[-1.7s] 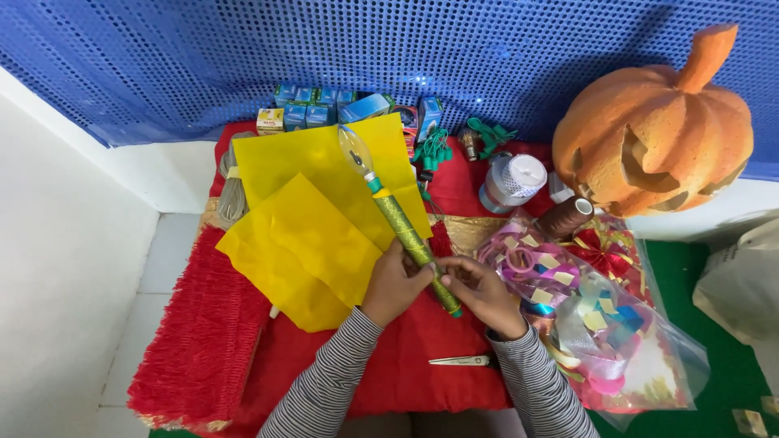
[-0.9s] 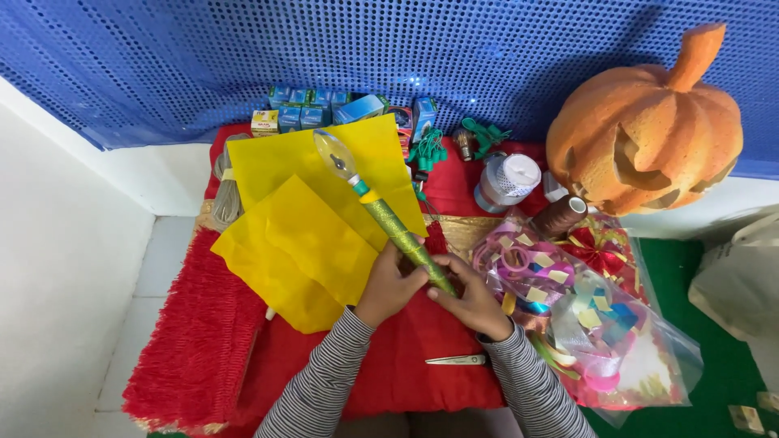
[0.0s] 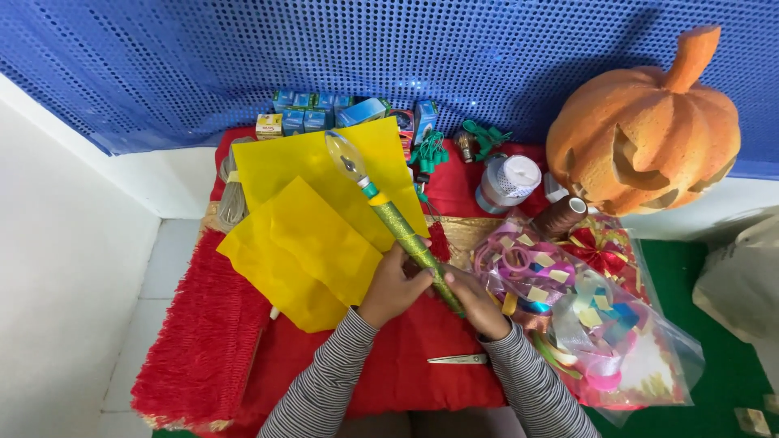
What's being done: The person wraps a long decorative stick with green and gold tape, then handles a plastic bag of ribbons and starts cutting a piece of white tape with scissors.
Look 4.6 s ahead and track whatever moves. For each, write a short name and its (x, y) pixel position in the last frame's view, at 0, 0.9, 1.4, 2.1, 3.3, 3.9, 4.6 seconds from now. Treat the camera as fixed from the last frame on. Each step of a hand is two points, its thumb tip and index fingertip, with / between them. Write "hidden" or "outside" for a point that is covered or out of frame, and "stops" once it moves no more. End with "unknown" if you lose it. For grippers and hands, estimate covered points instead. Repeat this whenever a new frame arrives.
green-gold wrapped stick with bulb: (399, 227) (393, 224) (395, 226) (393, 227) (383, 235) (374, 243) (374, 247)
left hand: (434, 274)/(432, 246) (430, 261)/(421, 241) (430, 266)/(421, 242) (431, 265)/(421, 243) (375, 228)/(384, 216) (358, 233)/(380, 224) (362, 237)/(389, 230)
right hand: (445, 272)/(426, 268) (451, 258)/(427, 284) (441, 260)/(432, 286) (446, 257)/(437, 292) (426, 274)/(417, 303) (414, 299)/(401, 310) (408, 335)/(394, 323)

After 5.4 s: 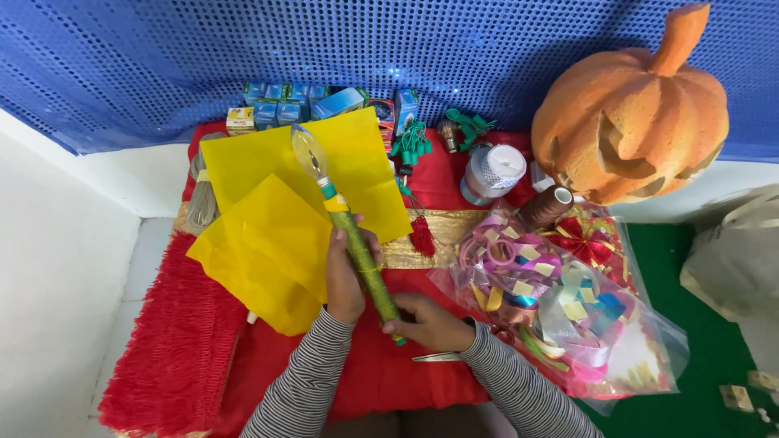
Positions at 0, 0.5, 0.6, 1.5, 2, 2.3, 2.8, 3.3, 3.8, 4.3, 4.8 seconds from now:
green-gold wrapped stick with bulb: (351, 238) (344, 240) (341, 240) (364, 246) (379, 250) (377, 250) (373, 249) (370, 253) (375, 251) (381, 254) (381, 254)
left hand: (342, 230)/(360, 218) (337, 232)/(350, 220) (335, 233)/(347, 221) (349, 234)/(381, 225) (366, 238)/(395, 233) (364, 238)/(394, 231) (362, 235)/(393, 233) (358, 233)/(387, 231) (364, 233)/(389, 229) (372, 236)/(396, 234) (373, 237)/(397, 234)
right hand: (383, 328)/(383, 324) (396, 315)/(379, 295) (401, 317)/(389, 281) (549, 276)/(544, 260) (416, 241)/(408, 225) (432, 244)/(426, 228) (731, 400)/(710, 388) (621, 368)/(601, 357) (553, 332)/(541, 323) (527, 309)/(532, 295) (582, 329)/(582, 320)

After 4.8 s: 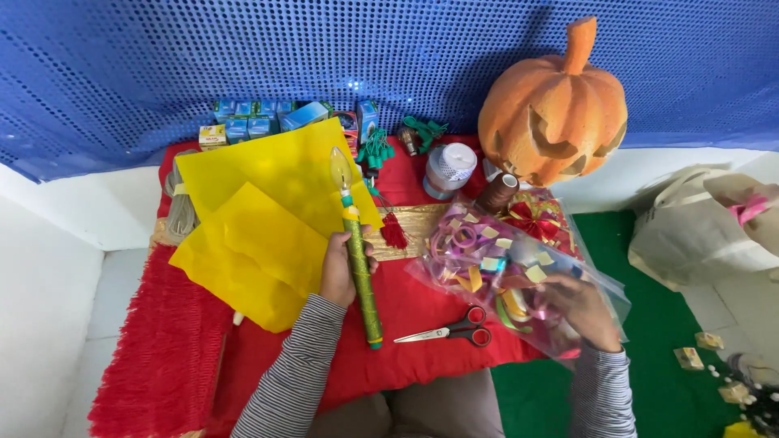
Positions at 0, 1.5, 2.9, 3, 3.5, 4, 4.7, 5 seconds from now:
clear plastic bag of ribbons: (517, 275) (516, 275) (494, 278) (492, 281) (501, 279) stops
right hand: (540, 294)/(539, 286) (550, 279)/(558, 269) (542, 327)/(516, 305) (536, 330)/(510, 319) (538, 318)/(529, 304) (567, 284)/(563, 276) (585, 287)/(574, 285) (579, 299)/(571, 294)

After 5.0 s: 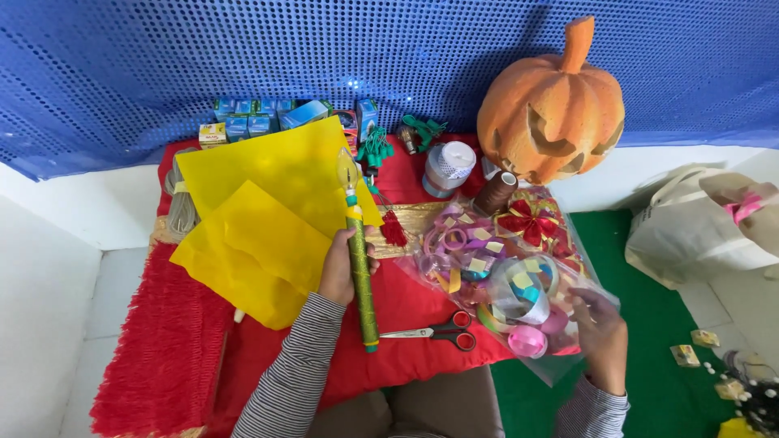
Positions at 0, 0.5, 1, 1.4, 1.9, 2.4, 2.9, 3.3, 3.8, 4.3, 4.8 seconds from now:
clear plastic bag of ribbons: (505, 280) (474, 263) (481, 269) (461, 266) (459, 267) (454, 271) (464, 275) (462, 274) (465, 276) (475, 279) (475, 278)
left hand: (352, 229)/(375, 230) (354, 230)/(378, 230) (358, 230)/(382, 229) (356, 231)/(381, 229) (356, 231)/(379, 231) (354, 231)/(377, 231) (364, 233)/(382, 236) stops
right hand: (578, 298)/(570, 293) (480, 313)/(477, 296) (545, 279)/(545, 271) (451, 305)/(453, 281) (447, 316)/(443, 301) (468, 321)/(467, 303) (498, 293)/(505, 269) (492, 295)/(487, 283) (523, 304)/(522, 287) (532, 313)/(541, 298) (520, 304)/(536, 287)

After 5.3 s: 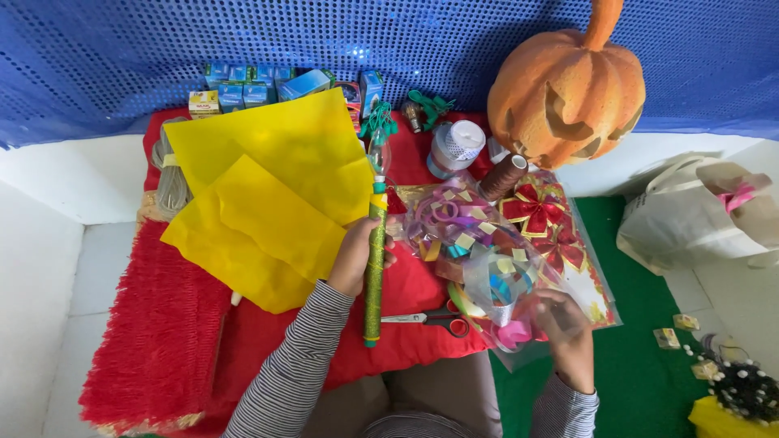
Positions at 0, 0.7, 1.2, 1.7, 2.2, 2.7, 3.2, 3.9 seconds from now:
green-gold wrapped stick with bulb: (376, 241) (378, 242) (377, 240) (375, 241) (374, 241) (431, 269) (549, 326) (469, 305)
pale white ribbon strip: hidden (539, 283) (586, 302) (641, 330) (685, 346) (709, 332) (709, 360) outside
left hand: (376, 219)/(397, 218) (379, 221)/(400, 220) (377, 217)/(392, 219) (375, 219)/(394, 220) (374, 219)/(391, 220) (449, 238)/(462, 247) (584, 334)/(577, 286) (501, 294)/(510, 286)
right hand: (539, 305)/(535, 293) (563, 297)/(558, 281) (619, 312)/(617, 310) (667, 339)/(661, 350) outside outside/(744, 320) (733, 397)/(740, 342) (655, 352)/(636, 336)

